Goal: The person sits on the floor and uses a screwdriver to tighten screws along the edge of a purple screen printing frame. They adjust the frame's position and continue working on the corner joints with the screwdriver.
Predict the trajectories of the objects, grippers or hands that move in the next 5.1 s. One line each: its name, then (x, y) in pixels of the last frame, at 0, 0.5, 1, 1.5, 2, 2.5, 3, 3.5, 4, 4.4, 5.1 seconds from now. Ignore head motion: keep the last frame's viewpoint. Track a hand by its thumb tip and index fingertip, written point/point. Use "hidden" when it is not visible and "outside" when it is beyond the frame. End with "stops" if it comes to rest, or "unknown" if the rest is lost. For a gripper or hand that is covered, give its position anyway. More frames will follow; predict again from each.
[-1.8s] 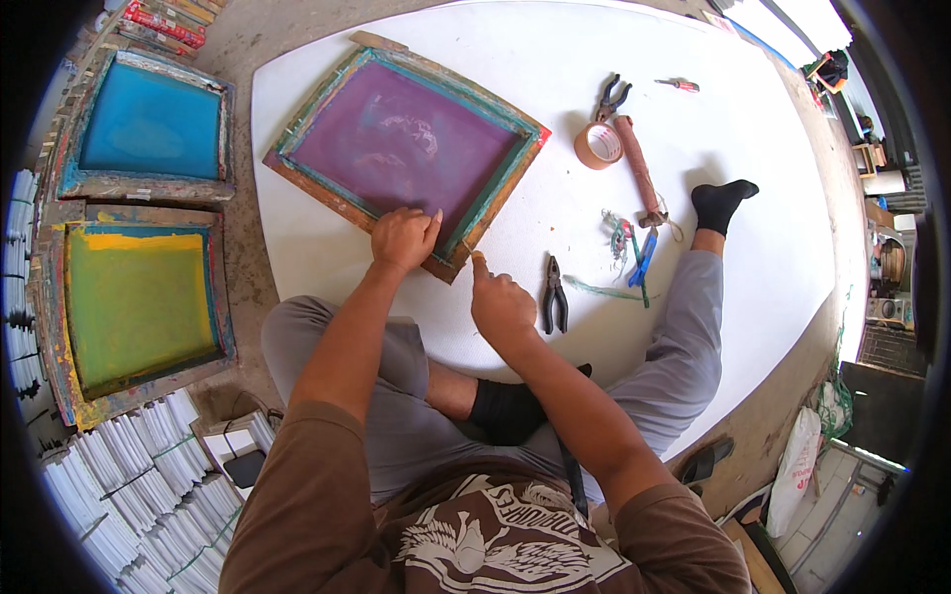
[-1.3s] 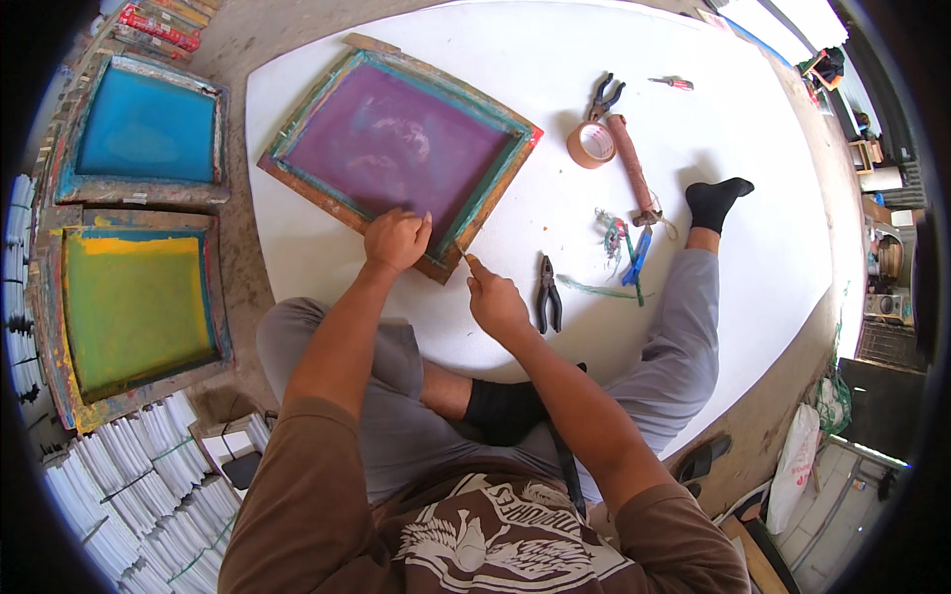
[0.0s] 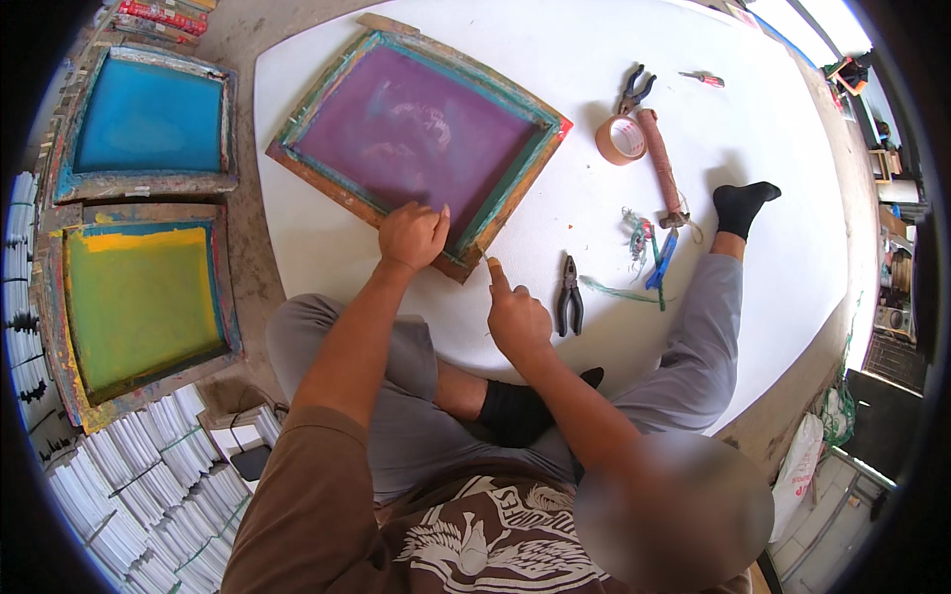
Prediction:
purple screen printing frame: (416, 141) (417, 140) (416, 139) (418, 142) (417, 139) (417, 146) (418, 160) stops
screwdriver with orange and black handle: (496, 269) (493, 265) (495, 264) (493, 264) (494, 261) (511, 269) (504, 301) (502, 290) (498, 287) (499, 289) (502, 297)
left hand: (448, 208)/(432, 229) (447, 207)/(431, 229) (446, 208)/(430, 227) (448, 209)/(432, 230) (447, 206)/(430, 225) (460, 226)/(434, 241) (453, 228)/(432, 247) (457, 240)/(437, 257) stops
right hand: (500, 296)/(496, 263) (490, 286)/(493, 259) (502, 293)/(495, 255) (493, 290)/(491, 256) (487, 276)/(491, 255) (506, 283)/(506, 260) (503, 313)/(506, 293) (499, 308)/(498, 283) (492, 305)/(494, 278) (495, 304)/(492, 280) (505, 295)/(494, 286)

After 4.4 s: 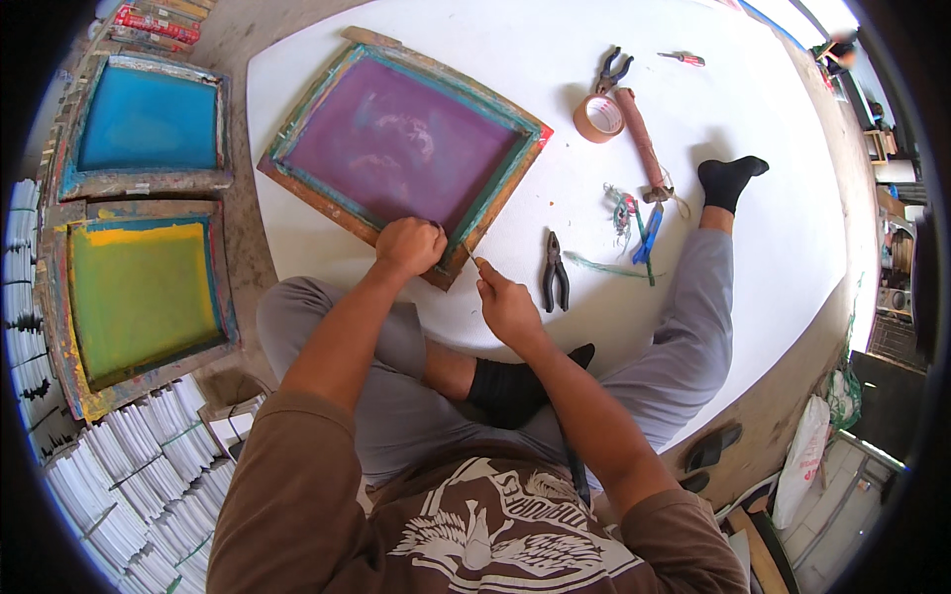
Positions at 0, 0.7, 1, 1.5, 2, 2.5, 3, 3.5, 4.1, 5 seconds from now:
screwdriver with orange and black handle: (484, 269) (488, 278) (490, 277) (492, 260) (487, 260) (487, 259) (492, 274) (499, 253) (493, 251) (483, 236)
right hand: (481, 283)/(477, 261) (491, 276)/(481, 268) (497, 274)/(486, 270) (495, 280)/(492, 255) (490, 288)/(487, 254) (486, 280)/(486, 254) (496, 265)/(484, 266) (502, 271)/(499, 247) (497, 278)/(495, 246) (483, 258)/(480, 230)

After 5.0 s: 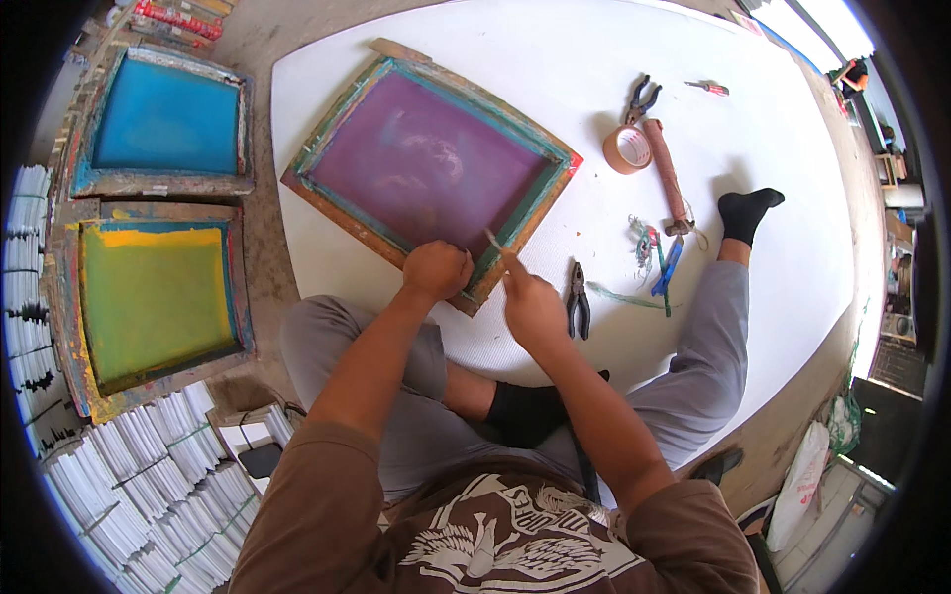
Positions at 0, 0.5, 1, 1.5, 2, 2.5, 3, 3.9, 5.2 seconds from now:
screwdriver with orange and black handle: (510, 261) (530, 280) (521, 283) (514, 277) (516, 277) (502, 255) (524, 288) (520, 291) (516, 288)
left hand: (468, 254)/(456, 267) (481, 243)/(465, 251) (491, 244)/(481, 251) (474, 252)/(455, 267) (475, 259)/(458, 273) (476, 260)/(458, 274) (489, 269)/(483, 263) (496, 299)/(486, 270) (498, 297)/(487, 267)
right hand: (509, 284)/(507, 256) (529, 302)/(529, 277) (520, 305)/(520, 278) (518, 303)/(516, 273) (520, 301)/(515, 270) (505, 273)/(504, 255) (525, 311)/(526, 285) (523, 316)/(521, 285) (517, 317)/(519, 283)

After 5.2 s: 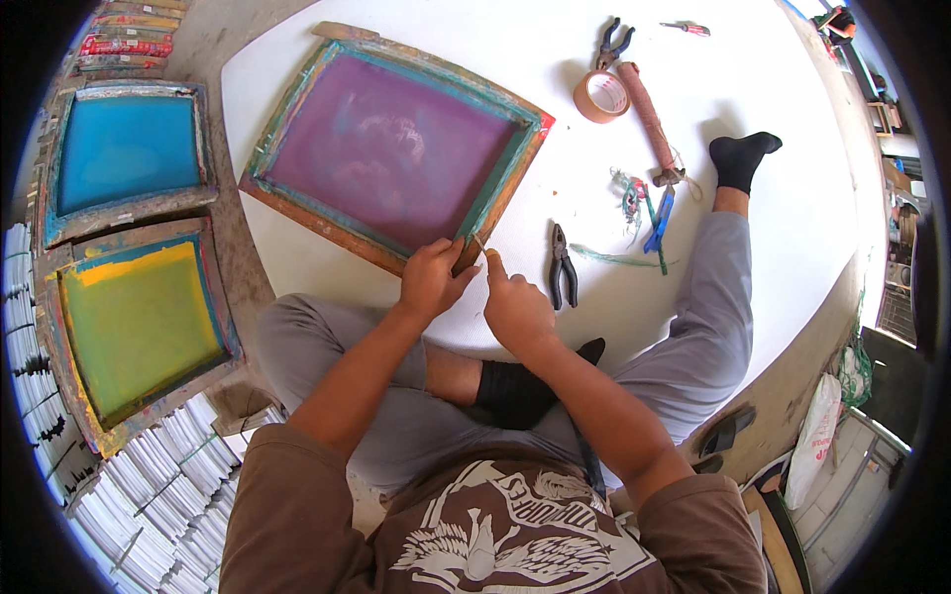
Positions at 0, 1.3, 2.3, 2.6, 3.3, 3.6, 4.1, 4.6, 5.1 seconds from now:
left hand: (476, 272)/(461, 241) (472, 266)/(464, 238) (479, 260)/(463, 231) (481, 260)/(463, 232) (480, 262)/(467, 233) (479, 258)/(465, 231) (479, 257)/(466, 232) stops
right hand: (497, 292)/(497, 255) (489, 267)/(486, 245) (507, 271)/(503, 245) (508, 270)/(506, 247) (504, 272)/(503, 247) (499, 271)/(499, 242) (496, 280)/(499, 249) (502, 271)/(500, 239) (498, 264)/(495, 240)

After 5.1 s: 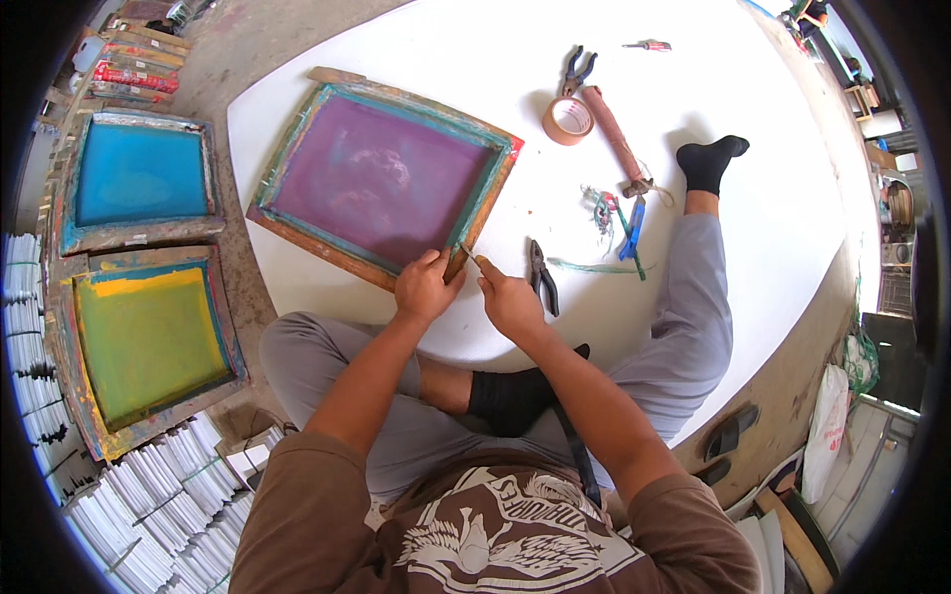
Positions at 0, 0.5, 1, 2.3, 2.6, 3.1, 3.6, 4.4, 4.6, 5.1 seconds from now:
left hand: (461, 272)/(447, 250) (461, 274)/(446, 250) (460, 251)/(447, 239) (439, 248)/(427, 264) (451, 252)/(441, 249) (467, 280)/(451, 256) (477, 281)/(459, 259) stops
right hand: (483, 282)/(480, 261) (480, 278)/(478, 267) (492, 279)/(489, 260) (487, 265)/(480, 266) (495, 276)/(494, 261) (498, 287)/(499, 271) (502, 288)/(498, 268) (493, 291)/(493, 276) (495, 295)/(494, 271) (497, 293)/(494, 266)

